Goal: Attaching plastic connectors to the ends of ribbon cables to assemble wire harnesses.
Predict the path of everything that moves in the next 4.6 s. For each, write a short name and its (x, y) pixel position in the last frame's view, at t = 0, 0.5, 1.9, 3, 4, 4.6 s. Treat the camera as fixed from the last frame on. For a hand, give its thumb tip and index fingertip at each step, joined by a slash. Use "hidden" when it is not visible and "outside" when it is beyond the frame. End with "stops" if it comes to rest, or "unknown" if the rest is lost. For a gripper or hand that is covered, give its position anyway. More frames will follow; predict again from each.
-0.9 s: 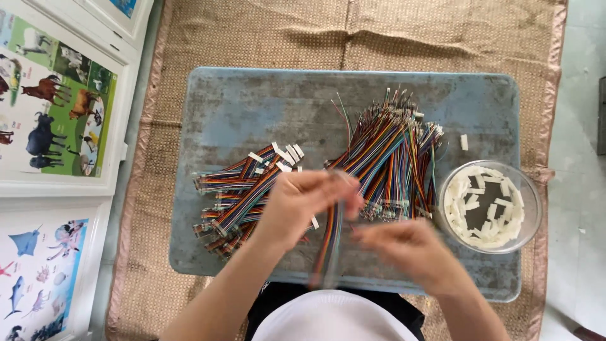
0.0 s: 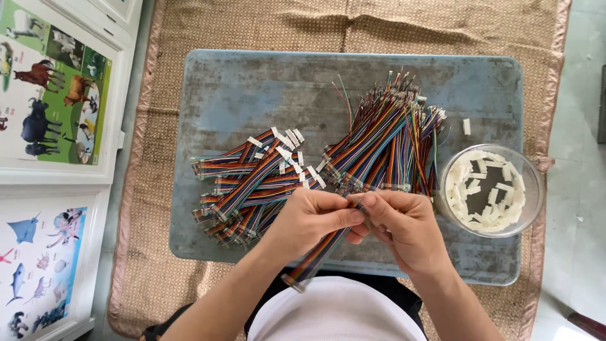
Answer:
rainbow ribbon cable: (324, 244) (312, 218) (308, 231) (305, 223) (307, 221) (312, 213)
white plastic connector: hidden (375, 203) (364, 222) (361, 221) (355, 224) (358, 215)
left hand: (362, 215)/(363, 221) (347, 200)/(356, 206) (348, 230)/(349, 238) (345, 225)/(347, 231) (336, 224)/(340, 232) (339, 219)/(334, 230)
right hand: (360, 193)/(349, 195) (384, 200)/(363, 181) (369, 222)/(360, 208) (365, 227)/(360, 211) (355, 228)/(355, 217) (356, 218)/(357, 208)

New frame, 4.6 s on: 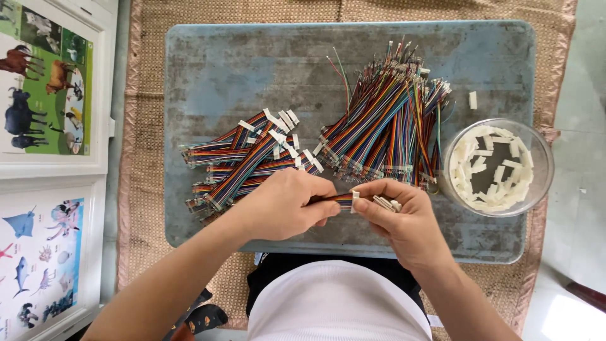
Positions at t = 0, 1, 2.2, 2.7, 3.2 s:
rainbow ribbon cable: (305, 203) (230, 180) stops
white plastic connector: (355, 201) hidden (274, 171) stops
handful of white plastic connectors: (386, 204) (383, 200) hidden (409, 209) hidden
left hand: (335, 207)/(330, 217) (334, 146)/(321, 147) (384, 202)/(386, 209) (380, 205)/(361, 220) (373, 204)/(376, 201)
right hand: (353, 204)/(354, 193) (376, 170)/(362, 166) (387, 170)/(367, 175) (388, 172)/(406, 208) (379, 173)/(366, 182)

